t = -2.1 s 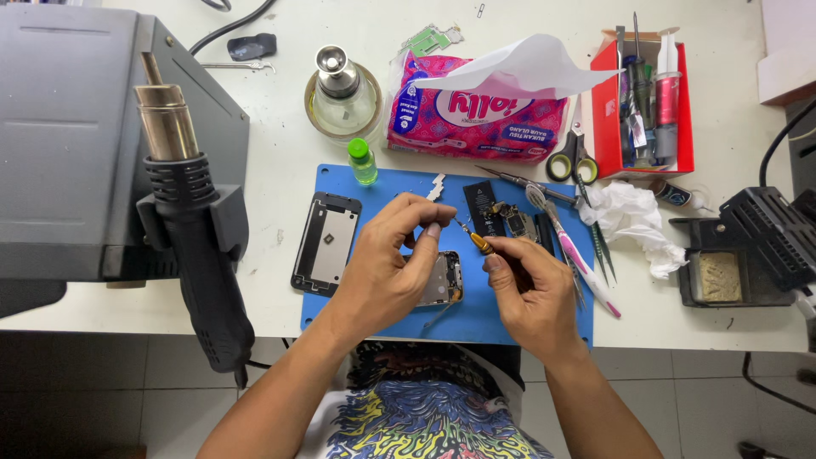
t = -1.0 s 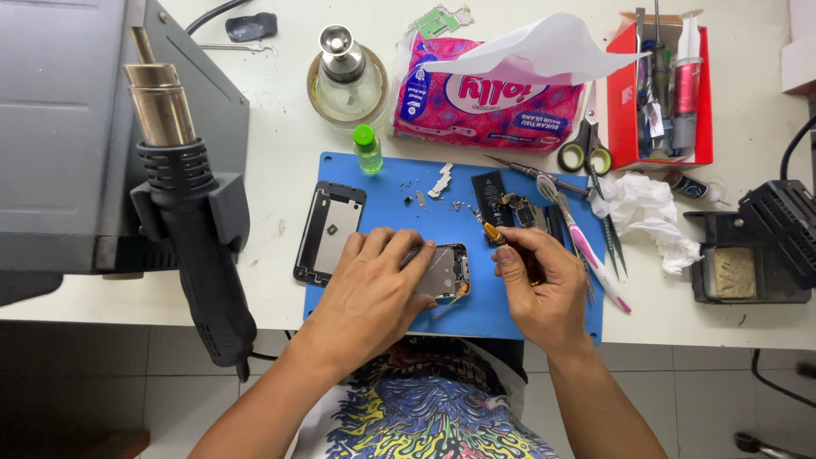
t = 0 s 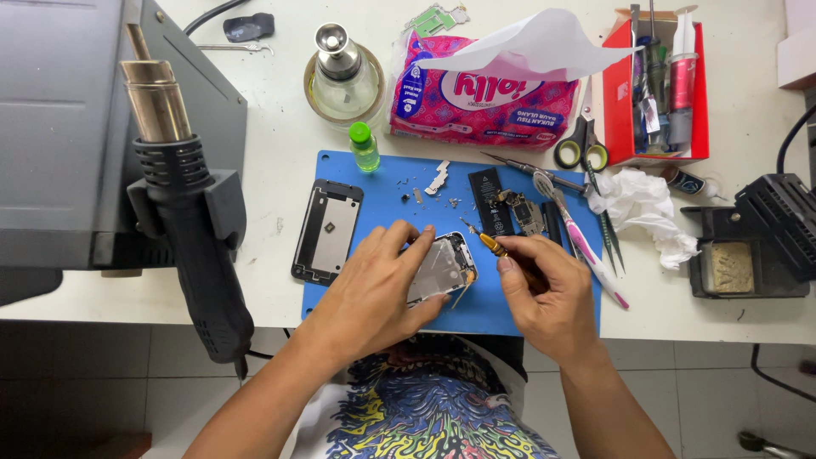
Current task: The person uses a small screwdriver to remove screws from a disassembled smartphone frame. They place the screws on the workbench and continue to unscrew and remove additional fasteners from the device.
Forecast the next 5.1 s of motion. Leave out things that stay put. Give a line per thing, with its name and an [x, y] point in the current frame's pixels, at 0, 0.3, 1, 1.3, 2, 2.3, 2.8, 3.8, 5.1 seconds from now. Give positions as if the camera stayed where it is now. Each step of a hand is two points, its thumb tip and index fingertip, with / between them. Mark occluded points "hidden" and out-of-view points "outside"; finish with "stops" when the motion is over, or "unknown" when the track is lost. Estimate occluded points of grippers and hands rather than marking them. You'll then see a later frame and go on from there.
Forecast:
gold precision screwdriver: [493, 246] [500, 271] [495, 272] [499, 271] [493, 252] [489, 252] [487, 252] [485, 251] [467, 267]
open silver smartphone frame: [433, 269] [434, 270] [435, 272] [436, 266] [442, 244] [446, 246] [443, 246] [441, 247] [442, 275]
left hand: [438, 297]/[434, 232] [444, 293]/[435, 241] [451, 296]/[429, 222] [447, 290]/[428, 210] [451, 260]/[433, 190] [454, 265]/[439, 196] [455, 264]/[435, 194] [452, 264]/[435, 194] [464, 296]/[436, 220]
right hand: [504, 257]/[496, 245] [500, 269]/[491, 258] [493, 270]/[484, 263] [498, 269]/[492, 263] [496, 253]/[490, 241] [492, 252]/[483, 240] [491, 256]/[484, 242] [488, 253]/[479, 239] [473, 269]/[462, 263]

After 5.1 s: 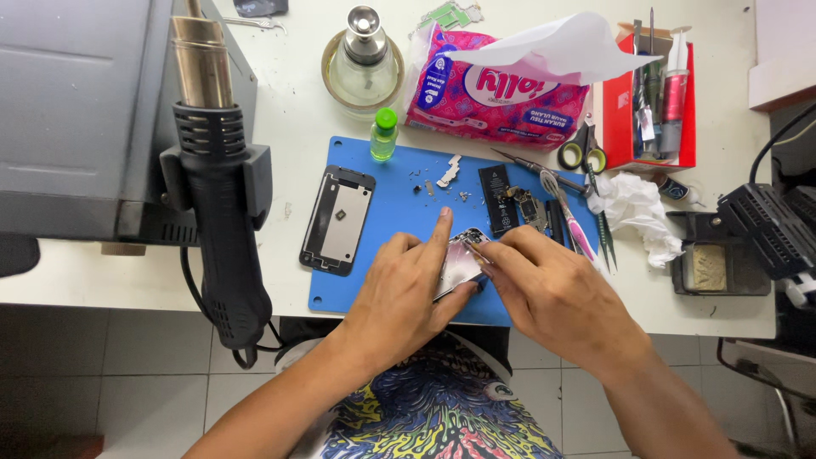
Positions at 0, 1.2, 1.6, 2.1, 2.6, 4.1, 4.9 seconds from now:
gold precision screwdriver: [482, 259] hidden hidden hidden hidden hidden [516, 234]
left hand: [472, 289]/[448, 212] [471, 277]/[441, 199] [472, 282]/[442, 196] [474, 283]/[443, 197] [471, 276]/[445, 198] [473, 279]/[440, 190] [451, 298]/[455, 235]
right hand: [488, 261]/[478, 255] [495, 251]/[462, 237] [493, 246]/[475, 242] [489, 246]/[470, 237] [491, 243]/[461, 232] [488, 255]/[457, 232] [518, 237]/[514, 219]

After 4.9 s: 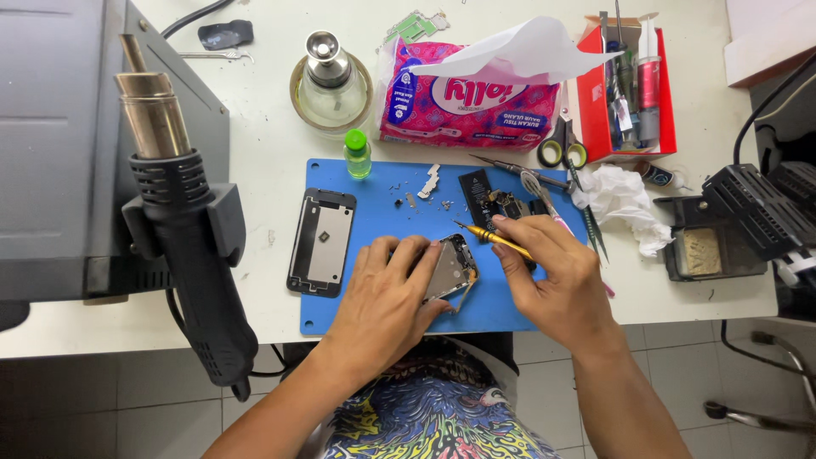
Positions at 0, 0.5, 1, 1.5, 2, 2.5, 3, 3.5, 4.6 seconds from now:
gold precision screwdriver: [497, 240] [476, 236] [475, 227] [511, 222] [510, 222] [519, 213] [520, 220] [514, 221] [508, 227]
left hand: [443, 308]/[439, 245] [438, 313]/[440, 248] [439, 313]/[439, 246] [452, 242]/[442, 203] [463, 213]/[468, 216] [450, 212]/[446, 214] [422, 214]/[434, 198] [454, 196]/[467, 193] [454, 195]/[464, 211]
right hand: [499, 242]/[493, 225] [475, 236]/[463, 223] [473, 229]/[467, 213] [529, 221]/[526, 204] [527, 221]/[524, 206] [536, 215]/[533, 202] [535, 218]/[531, 207] [532, 220]/[528, 210] [523, 228]/[523, 222]

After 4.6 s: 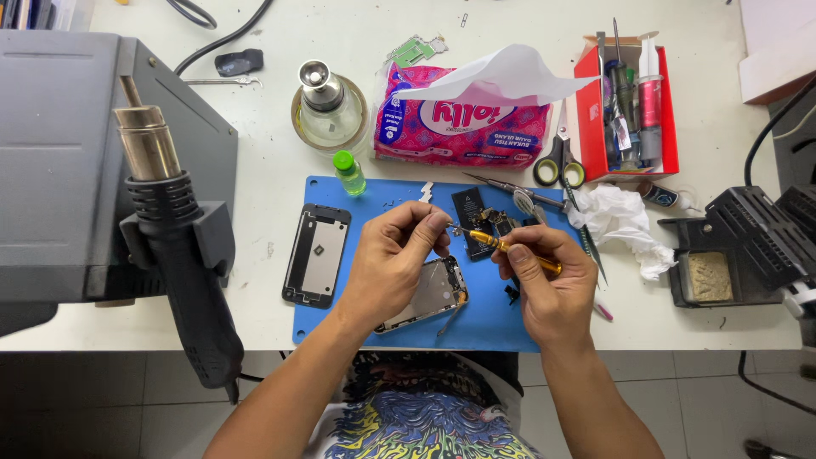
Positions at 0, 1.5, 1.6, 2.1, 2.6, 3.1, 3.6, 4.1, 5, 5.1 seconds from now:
gold precision screwdriver: [501, 245] [502, 245] [502, 243] [499, 245] [500, 246] [501, 245] [503, 246] [504, 246] [523, 246] [525, 246]
left hand: [443, 213]/[454, 228] [440, 214]/[450, 224] [440, 212]/[450, 220] [441, 214]/[449, 219] [439, 215]/[449, 218] [441, 216]/[448, 219] [444, 218]/[447, 224] [443, 219]/[449, 227] [440, 230]/[442, 234] [437, 232]/[440, 235]
right hand: [516, 246]/[516, 240] [516, 244]/[513, 240] [516, 243]/[513, 240] [515, 245]/[512, 241] [515, 246]/[512, 243] [516, 246]/[514, 242] [516, 246]/[518, 241] [516, 248]/[517, 241] [538, 247]/[541, 240] [540, 250]/[543, 242]

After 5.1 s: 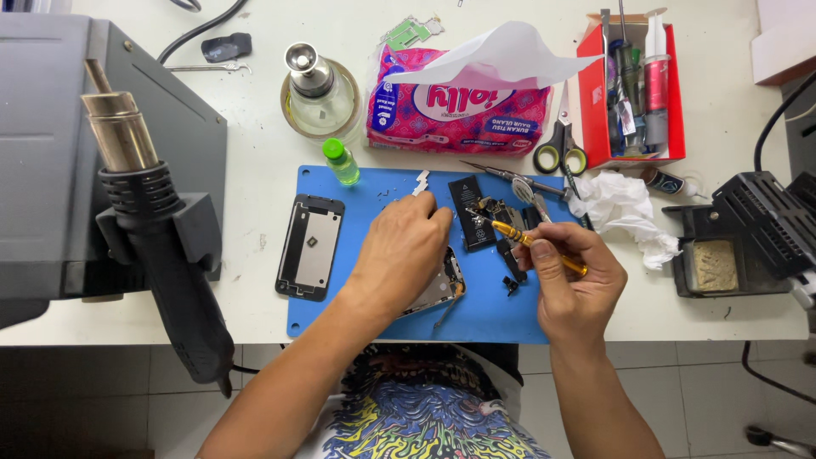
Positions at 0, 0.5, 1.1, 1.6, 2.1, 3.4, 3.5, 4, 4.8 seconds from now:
gold precision screwdriver: [524, 238] [527, 239] [525, 239] [525, 240] [519, 240] [520, 239] [525, 239] [530, 240] [506, 253]
open silver smartphone frame: [433, 287] [433, 287] [433, 287] [433, 287] [433, 287] [433, 287] [433, 287] [433, 287] [414, 282]
left hand: [435, 224]/[437, 227] [439, 224]/[434, 228] [428, 221]/[427, 226] [425, 217]/[430, 222] [438, 213]/[444, 221] [451, 209]/[462, 222] [456, 206]/[469, 221] [481, 210]/[487, 218] [406, 321]/[389, 254]
right hand: [540, 242]/[543, 234] [542, 243]/[544, 232] [541, 243]/[542, 231] [539, 241]/[542, 230] [533, 243]/[535, 231] [537, 240]/[536, 229] [538, 239]/[536, 229] [547, 243]/[543, 231] [523, 254]/[519, 243]

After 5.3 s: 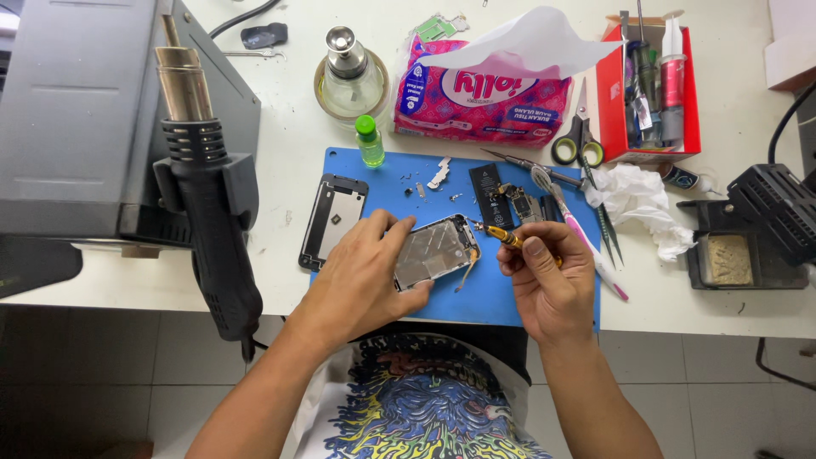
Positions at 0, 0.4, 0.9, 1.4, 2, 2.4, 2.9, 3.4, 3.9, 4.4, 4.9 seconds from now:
gold precision screwdriver: [515, 242] [511, 244] [496, 243] [495, 245] [493, 244] [491, 242] [490, 242] [490, 243] [485, 242] stops
open silver smartphone frame: [431, 251] [433, 243] [445, 233] [452, 232] [457, 231] [455, 230] [454, 231] [453, 230] [452, 226] stops
left hand: [425, 286]/[413, 223] [435, 269]/[395, 185] [460, 276]/[394, 168] [469, 276]/[396, 163] [476, 277]/[406, 169] [478, 275]/[407, 171] [476, 272]/[412, 173] [477, 269]/[416, 175] [477, 267]/[407, 172] [471, 263]/[392, 168] [470, 262]/[391, 169]
right hand: [531, 242]/[525, 230] [525, 244]/[520, 236] [507, 247]/[504, 240] [504, 248]/[503, 242] [502, 246]/[498, 239] [499, 245]/[495, 240] [499, 245]/[497, 240] [497, 245]/[495, 240] [493, 243]/[492, 238] [484, 244]/[483, 236] [484, 246]/[483, 236]

